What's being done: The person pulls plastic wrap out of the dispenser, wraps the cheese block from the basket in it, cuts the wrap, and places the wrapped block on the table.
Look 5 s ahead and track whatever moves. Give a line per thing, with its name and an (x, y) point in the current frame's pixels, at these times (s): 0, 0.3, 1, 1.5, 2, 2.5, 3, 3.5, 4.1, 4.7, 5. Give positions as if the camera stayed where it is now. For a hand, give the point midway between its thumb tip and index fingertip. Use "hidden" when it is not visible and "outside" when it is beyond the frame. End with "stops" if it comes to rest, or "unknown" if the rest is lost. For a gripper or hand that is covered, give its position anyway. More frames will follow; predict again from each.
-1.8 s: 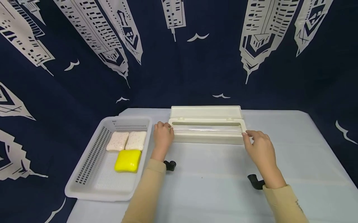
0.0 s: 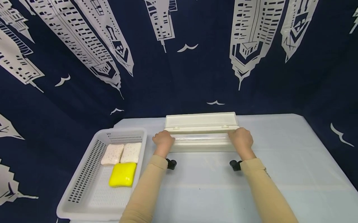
clear plastic wrap sheet: (201, 139) (201, 138) (199, 133) (201, 123) (200, 111) (200, 106) (200, 114) (201, 150) (206, 190) stops
left hand: (173, 139) (172, 138) (172, 123) (169, 109) (163, 91) (156, 83) (153, 96) (149, 157) (167, 220) outside outside
right hand: (237, 135) (235, 133) (236, 121) (242, 108) (247, 87) (256, 75) (264, 91) (275, 158) outside outside outside

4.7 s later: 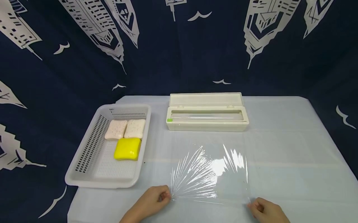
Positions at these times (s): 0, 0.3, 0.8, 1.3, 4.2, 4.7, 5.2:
yellow cheese block: (128, 149) (128, 149) (128, 149) (128, 149) (128, 149) (124, 143) (136, 133)
left hand: (174, 200) (173, 199) (174, 197) (174, 195) (129, 148) (124, 140) (134, 133)
right hand: (255, 209) (253, 207) (252, 203) (251, 202) (249, 199) stops

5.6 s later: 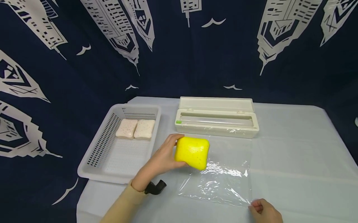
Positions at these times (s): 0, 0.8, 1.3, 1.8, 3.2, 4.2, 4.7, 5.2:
clear plastic wrap sheet: (215, 168) (215, 167) (214, 167) (215, 166) (214, 164) (215, 159) stops
yellow cheese block: (192, 152) (213, 171) stops
left hand: (189, 150) (211, 169) (211, 167) (191, 184) (185, 181) (185, 168) (187, 172) (180, 167)
right hand: (255, 206) (256, 207) (255, 207) (258, 204) (257, 198) (254, 182) (253, 179) (260, 175)

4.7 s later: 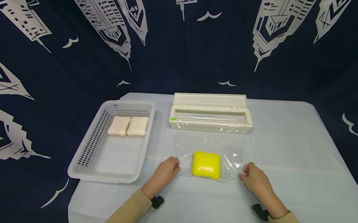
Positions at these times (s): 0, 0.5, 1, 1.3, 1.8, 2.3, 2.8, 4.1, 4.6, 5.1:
clear plastic wrap sheet: (210, 156) (210, 156) (209, 157) (209, 156) (209, 156) (209, 153) (210, 143) (209, 136) stops
yellow cheese block: (206, 165) (206, 165) (206, 165) (206, 165) (207, 165) (208, 161) (209, 151) (208, 137) stops
left hand: (182, 169) (175, 164) (196, 172) (198, 173) (198, 172) (198, 168) (201, 151) (201, 129) (193, 134) (187, 133)
right hand: (246, 174) (254, 170) (232, 177) (226, 180) (223, 179) (225, 171) (223, 160) (227, 134) (233, 137) (242, 134)

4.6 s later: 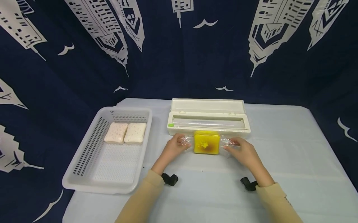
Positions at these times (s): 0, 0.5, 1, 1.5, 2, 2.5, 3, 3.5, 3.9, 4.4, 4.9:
green slide cutter: (171, 125) (171, 125) (171, 125) (171, 125) (171, 125) (171, 125) (171, 124) (180, 125) (206, 126) (229, 128) (248, 130)
left hand: (191, 140) (185, 139) (183, 136) (175, 134) (180, 121) (182, 125) stops
right hand: (231, 143) (240, 139) (242, 138) (244, 134) (197, 120) (176, 125) (177, 126) (186, 126) (210, 127) (235, 129) (253, 130)

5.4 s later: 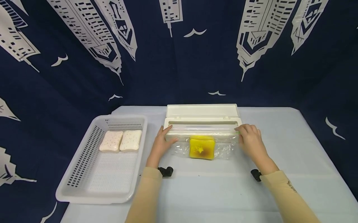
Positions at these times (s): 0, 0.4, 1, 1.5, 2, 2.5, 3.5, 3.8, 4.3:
left hand: (179, 132) (180, 135) (178, 136) (180, 138) (178, 142) (193, 140) (192, 154) (207, 163) (206, 158)
right hand: (242, 132) (234, 134) (235, 138) (235, 141) (234, 145) (221, 140) (213, 136) (206, 137) (209, 143)

